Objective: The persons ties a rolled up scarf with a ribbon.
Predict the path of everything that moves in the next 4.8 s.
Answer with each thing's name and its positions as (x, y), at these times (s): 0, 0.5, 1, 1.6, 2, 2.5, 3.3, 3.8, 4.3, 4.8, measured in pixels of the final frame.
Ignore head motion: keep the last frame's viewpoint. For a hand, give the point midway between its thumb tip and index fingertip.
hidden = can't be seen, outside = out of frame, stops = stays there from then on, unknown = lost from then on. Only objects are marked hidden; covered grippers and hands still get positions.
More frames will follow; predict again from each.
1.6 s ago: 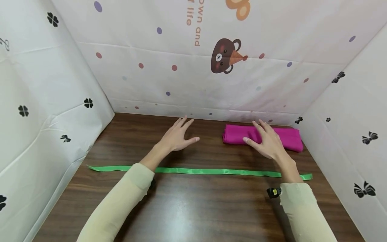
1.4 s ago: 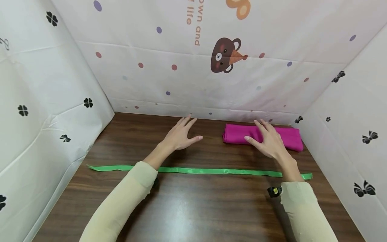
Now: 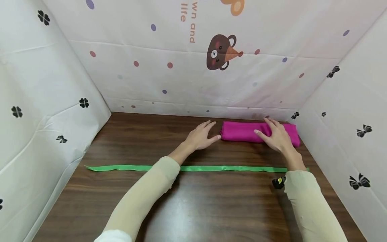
left hand: (220, 129) (225, 128) (227, 127) (228, 128) (227, 128) (230, 128) (229, 130) (230, 131) stops
right hand: (263, 124) (270, 124) (278, 123) (284, 124) (288, 130) (289, 132) (293, 134) (292, 135) stops

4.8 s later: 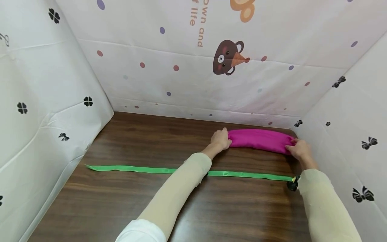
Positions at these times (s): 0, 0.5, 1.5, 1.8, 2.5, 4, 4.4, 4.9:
rolled magenta scarf: (261, 140) (259, 139) (242, 139) (239, 139) (232, 140) (213, 141) stops
left hand: (230, 138) (229, 138) (212, 137) (207, 136) (199, 135) (178, 138) stops
right hand: (293, 144) (292, 144) (275, 143) (273, 143) (267, 144) (248, 144) (247, 146) (246, 147)

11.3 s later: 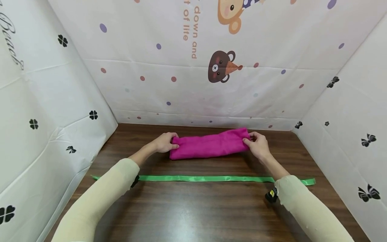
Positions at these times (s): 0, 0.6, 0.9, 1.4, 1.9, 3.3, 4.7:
left hand: (179, 145) (179, 143) (178, 143) (177, 144) (177, 145) (179, 150) (179, 153)

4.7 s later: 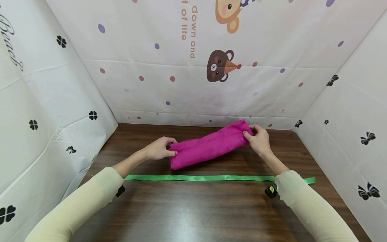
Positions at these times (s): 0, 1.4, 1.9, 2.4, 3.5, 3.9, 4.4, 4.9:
rolled magenta scarf: (211, 147) (212, 150) (213, 152) (213, 153) (215, 156) (214, 157) (214, 158) (215, 161)
left hand: (178, 152) (182, 161) (185, 164) (187, 167) (194, 176) (194, 177) (196, 181) (200, 188)
right hand: (248, 130) (246, 129) (247, 128) (246, 128) (242, 127) (239, 126) (236, 126) (234, 126)

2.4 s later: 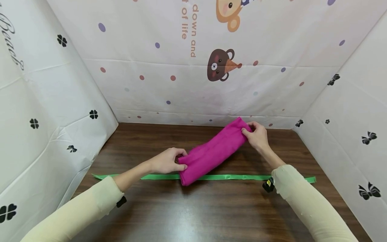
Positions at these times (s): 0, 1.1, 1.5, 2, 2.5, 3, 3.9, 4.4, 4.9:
rolled magenta scarf: (213, 153) (215, 156) (214, 157) (214, 158) (216, 161) (218, 164) (218, 168) (219, 170) (218, 172)
left hand: (188, 167) (194, 175) (194, 177) (197, 181) (200, 187) (204, 193) (205, 202) (209, 204) (210, 209)
right hand: (246, 127) (242, 127) (240, 126) (237, 126) (234, 126) (233, 126) (230, 125) (229, 126) (226, 128)

